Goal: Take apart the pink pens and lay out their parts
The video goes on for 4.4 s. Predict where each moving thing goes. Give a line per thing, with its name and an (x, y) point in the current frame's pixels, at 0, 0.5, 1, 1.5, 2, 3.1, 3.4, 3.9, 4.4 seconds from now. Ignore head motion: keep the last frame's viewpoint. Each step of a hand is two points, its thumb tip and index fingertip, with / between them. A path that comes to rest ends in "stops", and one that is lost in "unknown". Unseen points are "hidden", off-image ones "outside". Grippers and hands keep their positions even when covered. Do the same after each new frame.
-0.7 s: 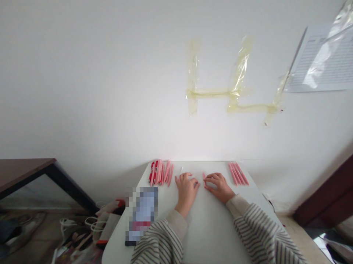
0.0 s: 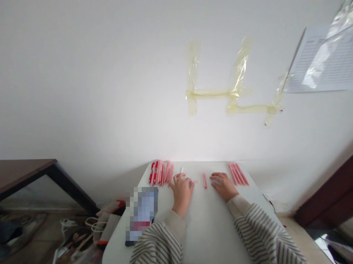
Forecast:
white ink refill: (182, 170) (182, 170) (182, 170) (182, 170) (182, 170) (183, 172) (191, 173) (203, 180) (203, 180)
pink pen grip section: hidden hidden hidden hidden hidden hidden (185, 178) (196, 181) (196, 181)
left hand: (194, 183)/(192, 183) (197, 183)/(196, 185) (200, 185)/(199, 184) (200, 185)/(200, 184) (199, 186)/(198, 182) (179, 179)/(179, 180) (184, 179)/(185, 179) (195, 183)/(196, 181) (195, 182)/(196, 181)

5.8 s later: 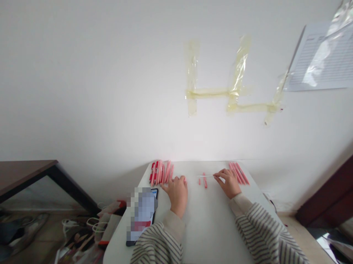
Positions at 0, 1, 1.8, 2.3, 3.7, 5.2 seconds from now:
white ink refill: (206, 176) (206, 178) (204, 181) (194, 175) (198, 177) (198, 177)
pink pen grip section: (185, 179) hidden hidden hidden hidden (198, 183)
left hand: (184, 182)/(185, 180) (188, 183)/(187, 178) (198, 184)/(199, 183) (191, 183)/(192, 181) (189, 183)/(189, 180) (198, 183)/(199, 182)

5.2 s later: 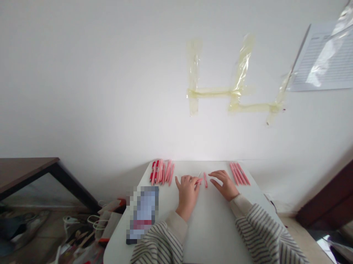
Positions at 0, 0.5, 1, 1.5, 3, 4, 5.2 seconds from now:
pink pen grip section: (198, 183) (203, 183) (204, 182) (204, 182) (195, 177) (186, 178) hidden
left hand: (198, 183)/(200, 181) (203, 185)/(205, 184) (202, 184)/(204, 183) (200, 183)/(204, 181) (193, 180)/(195, 178) (185, 182)/(185, 181) (203, 189)/(202, 184)

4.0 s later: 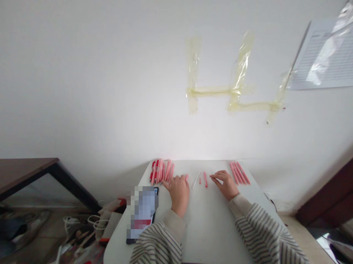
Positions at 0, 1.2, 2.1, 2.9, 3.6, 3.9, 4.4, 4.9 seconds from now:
left hand: (185, 181)/(185, 180) (203, 189)/(202, 183) (203, 187)/(204, 187) (197, 183)/(198, 184) (192, 184)/(193, 184) stops
right hand: (212, 178)/(209, 177) (208, 182)/(206, 181) (206, 186)/(203, 181) (209, 181)/(206, 178) (213, 182)/(210, 178) stops

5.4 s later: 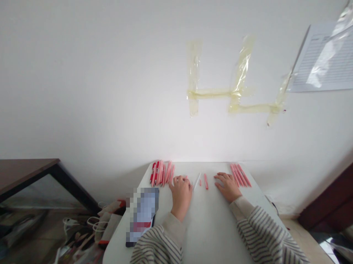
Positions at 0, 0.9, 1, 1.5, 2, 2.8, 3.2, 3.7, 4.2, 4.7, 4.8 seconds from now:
white ink refill: (197, 181) (197, 181) (197, 181) (196, 182) (195, 181) (205, 175) (206, 176) (204, 180) stops
pink pen grip section: (186, 177) hidden hidden hidden hidden (187, 179) (188, 180) (189, 180) (191, 181) stops
right hand: (216, 182)/(214, 178) (202, 174)/(198, 174) (201, 175)/(197, 176) (199, 176)/(196, 178) (198, 176)/(196, 178) (213, 173)/(211, 174) (214, 177)/(212, 177) (213, 180)/(210, 180) stops

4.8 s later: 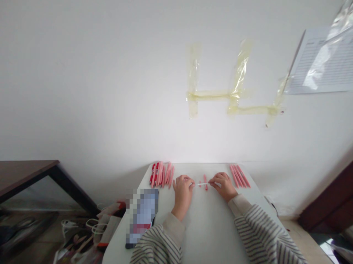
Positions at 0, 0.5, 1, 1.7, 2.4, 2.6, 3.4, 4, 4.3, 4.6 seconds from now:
pink pen grip section: (192, 183) (193, 185) (186, 180) (191, 180) (194, 183) (196, 183) (198, 182) (199, 183) (198, 184) (198, 186)
left hand: (192, 186)/(194, 184) (194, 187)/(195, 184) (187, 184)/(187, 180) (188, 184)/(189, 182) (189, 184)/(191, 183) (192, 185)/(193, 183) (195, 184)/(195, 183) (195, 184)/(199, 182) stops

